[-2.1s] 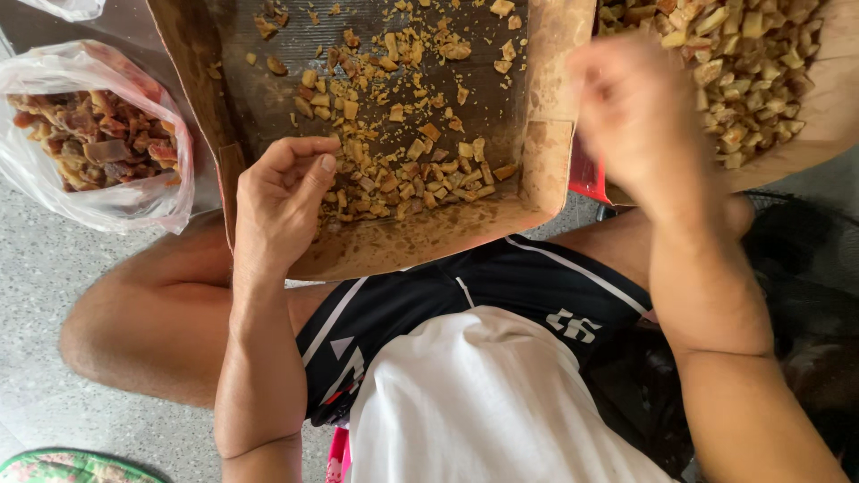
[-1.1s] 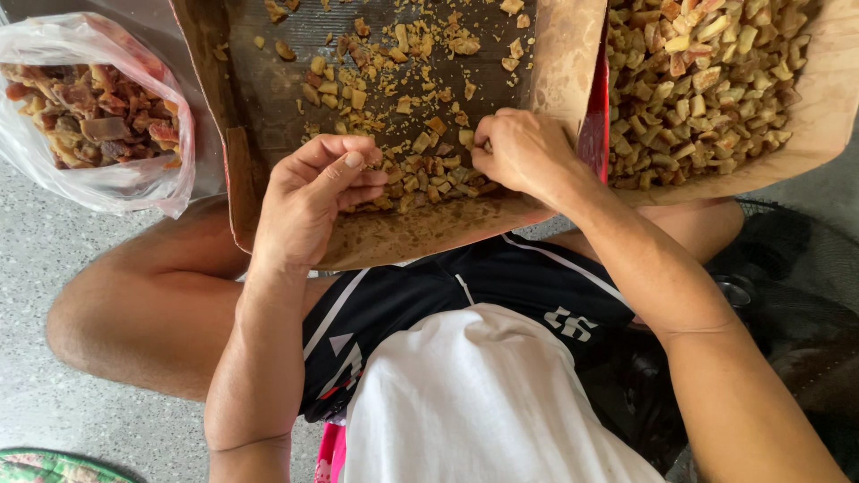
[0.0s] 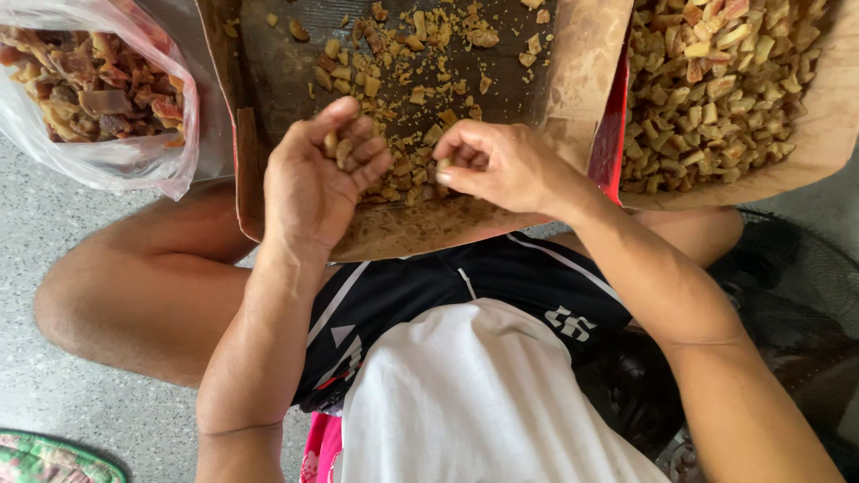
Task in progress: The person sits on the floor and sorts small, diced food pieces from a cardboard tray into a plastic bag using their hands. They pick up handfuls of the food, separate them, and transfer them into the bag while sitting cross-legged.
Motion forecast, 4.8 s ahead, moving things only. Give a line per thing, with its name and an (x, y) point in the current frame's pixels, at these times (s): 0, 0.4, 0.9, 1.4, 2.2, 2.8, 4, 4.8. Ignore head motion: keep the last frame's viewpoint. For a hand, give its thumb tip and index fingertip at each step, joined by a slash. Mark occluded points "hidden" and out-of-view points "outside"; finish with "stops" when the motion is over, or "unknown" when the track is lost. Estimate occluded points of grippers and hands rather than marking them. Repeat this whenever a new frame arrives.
handful of diced golden food pieces: (341, 148) (310, 145) (314, 142) (317, 139) (324, 146) (389, 136) hidden hidden
left hand: (323, 120)/(350, 107) (290, 97)/(333, 114) (348, 137)/(335, 119) (341, 127)/(331, 129) (314, 106)/(335, 95) (373, 142)/(377, 112) (285, 117)/(320, 100) (275, 114)/(322, 106)
right hand: (443, 177)/(437, 158) (439, 191)/(438, 164) (420, 177)/(422, 162) (390, 137)/(402, 136) (401, 90)/(389, 82) (390, 80)/(370, 101) (563, 62)/(563, 43) (534, 15)/outside

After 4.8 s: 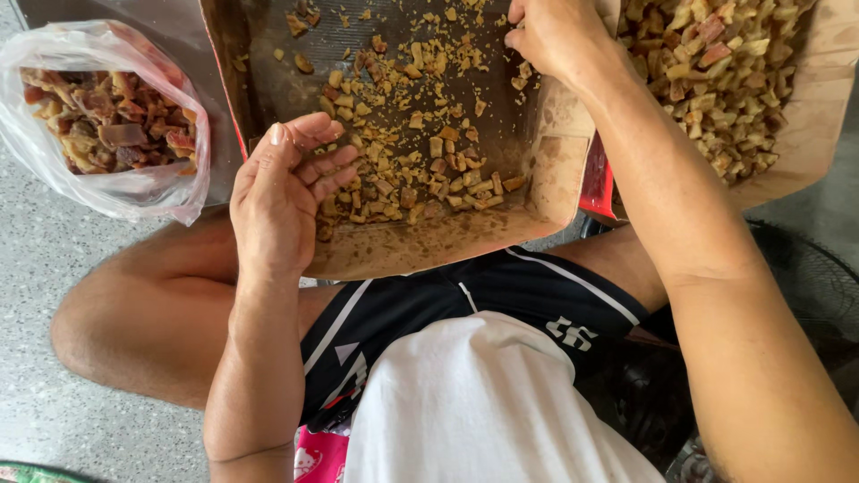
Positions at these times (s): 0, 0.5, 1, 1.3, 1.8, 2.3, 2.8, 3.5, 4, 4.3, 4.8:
handful of diced golden food pieces: hidden (325, 158) (273, 164) (293, 165) (324, 165) (352, 166) (342, 166) (325, 165) (260, 159) (278, 175) hidden
left hand: (274, 132)/(319, 123) (304, 113)/(340, 101) (264, 126)/(276, 85) (320, 153)/(335, 137) (368, 139)/(361, 139) (379, 175)/(385, 169) (380, 204)/(366, 209) (316, 149)/(302, 144) (218, 94)/(262, 113) (273, 118)/(288, 123) (323, 193)/(314, 199)
right hand: (516, 33)/(514, 19) (381, 158)/(376, 140) (430, 165)/(386, 112) (436, 168)/(430, 147) (429, 143)/(425, 130) (462, 124)/(451, 120) (437, 194)/(439, 188) (371, 131)/(393, 120) (354, 85)/(373, 93) (350, 115)/(353, 109) (376, 115)/(389, 109)

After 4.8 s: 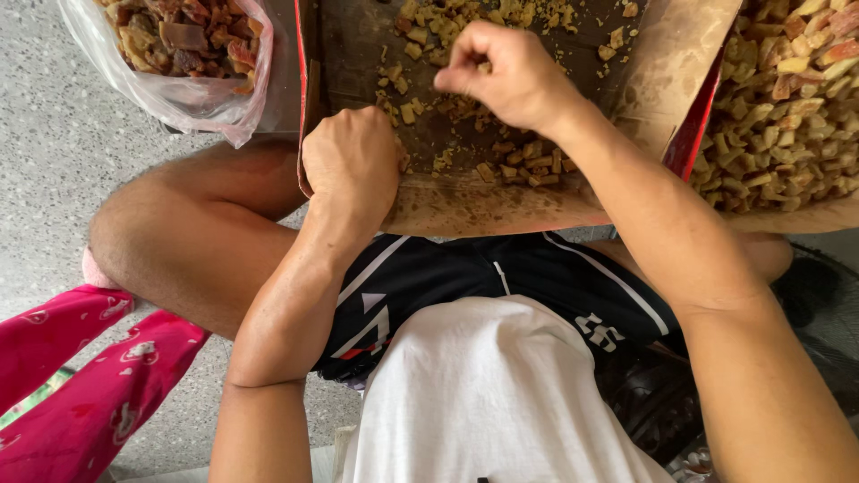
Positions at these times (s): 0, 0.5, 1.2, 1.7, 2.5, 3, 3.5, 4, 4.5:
handful of diced golden food pieces: hidden hidden (370, 121) (378, 128) (392, 108) (575, 118) hidden hidden hidden
left hand: (378, 151)/(368, 155) (402, 141)/(382, 139) (359, 50)/(396, 94) (376, 61)/(403, 84) (367, 58)/(404, 68) (419, 103)/(443, 94) (528, 191)/(541, 176) (553, 178)/(565, 168) (559, 140)/(568, 134)
right hand: (451, 78)/(463, 74) (419, 111)/(415, 101) (468, 21)/(464, 33) (453, 44)/(445, 45) outside/(428, 29) (606, 68)/(575, 88) unknown

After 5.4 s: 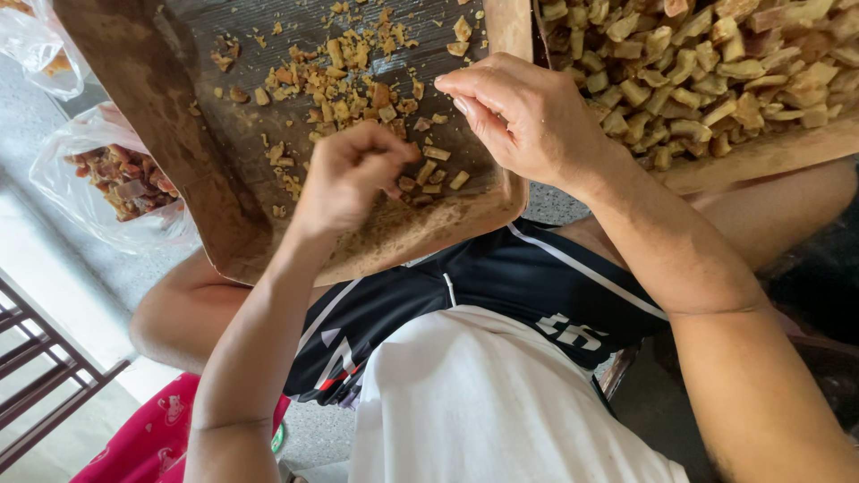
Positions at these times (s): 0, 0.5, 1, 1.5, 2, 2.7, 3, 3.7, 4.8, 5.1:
handful of diced golden food pieces: hidden (372, 169) (389, 183) (462, 153) hidden hidden hidden hidden hidden hidden
few diced golden-brown food pieces: hidden hidden hidden hidden hidden hidden hidden hidden (449, 67) (429, 137)
left hand: (396, 159)/(409, 151) (372, 159)/(387, 160) (404, 186)/(394, 179) (431, 165)/(443, 106) (364, 214)/(368, 199) (359, 164)/(349, 160) (330, 178)/(330, 169) (315, 183)/(319, 172) (299, 176)/(314, 163) (304, 174)/(317, 161)
right hand: (458, 98)/(446, 80) (451, 108)/(437, 92) (458, 108)/(443, 95) (519, 47)/(469, 85) outside (462, 107)/(456, 98) (455, 162)/(479, 140) (428, 122)/(383, 96) (451, 76)/(417, 39) (451, 141)/(404, 101)

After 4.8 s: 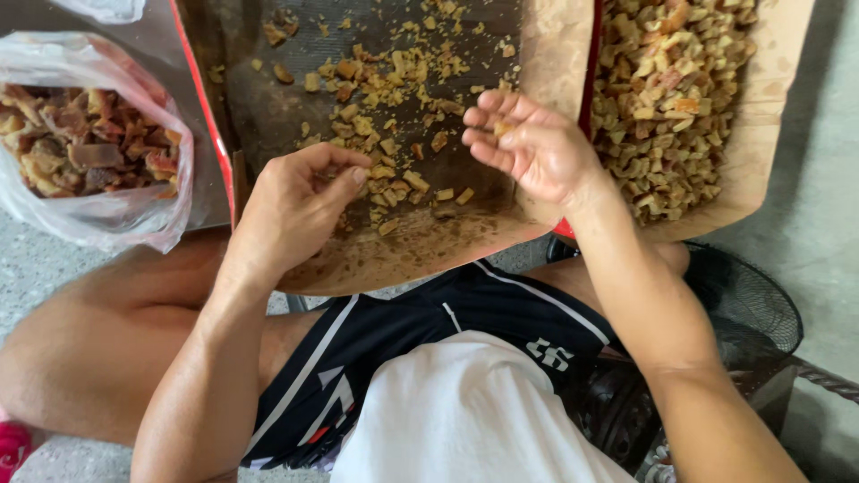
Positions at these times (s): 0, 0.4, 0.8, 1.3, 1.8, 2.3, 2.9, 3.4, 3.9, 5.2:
few diced golden-brown food pieces: (503, 129) (494, 173) (510, 168) (529, 161) (552, 213) (533, 228) (511, 197) (503, 223) (526, 180) (473, 252)
left hand: (361, 173)/(367, 165) (351, 173)/(358, 165) (351, 169)/(357, 164) (355, 175)/(365, 168) (359, 182)/(367, 173) (361, 184)/(368, 175) (362, 184)/(369, 178) (359, 186)/(367, 176) (358, 187)/(364, 173) (368, 192)/(373, 182)
right hand: (502, 136)/(484, 101) (514, 181)/(480, 140) (453, 129)/(457, 101) (513, 128)/(501, 128) (535, 183)/(519, 184) (510, 199)/(494, 194) (530, 177)/(483, 175) (510, 220)/(487, 215) (541, 180)/(508, 168) (480, 270)/(470, 233)

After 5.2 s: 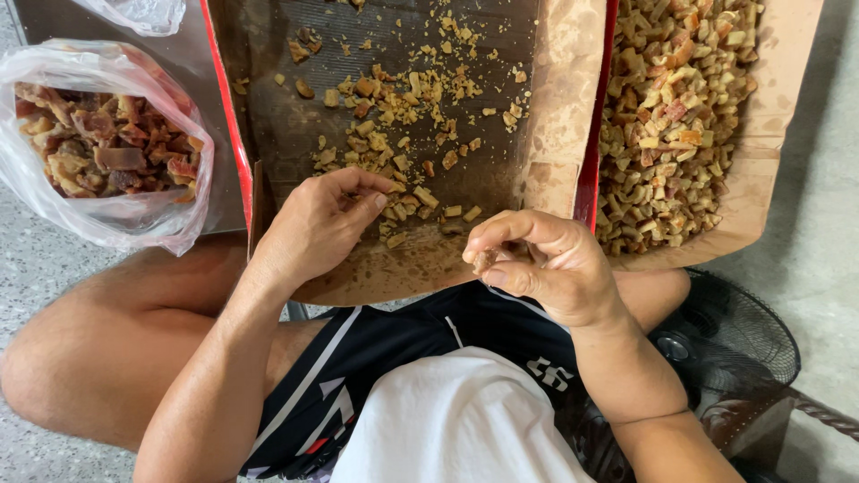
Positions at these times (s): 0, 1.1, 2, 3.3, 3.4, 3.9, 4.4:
few diced golden-brown food pieces: (485, 260) (487, 240) (515, 213) (485, 224) (484, 225) (486, 238) (479, 229)
right hand: (490, 278)/(483, 242) (496, 258)/(486, 208) (502, 220)/(491, 208) (507, 233)/(478, 230) (506, 234)/(475, 231) (497, 239)/(472, 250) (492, 233)/(463, 234)

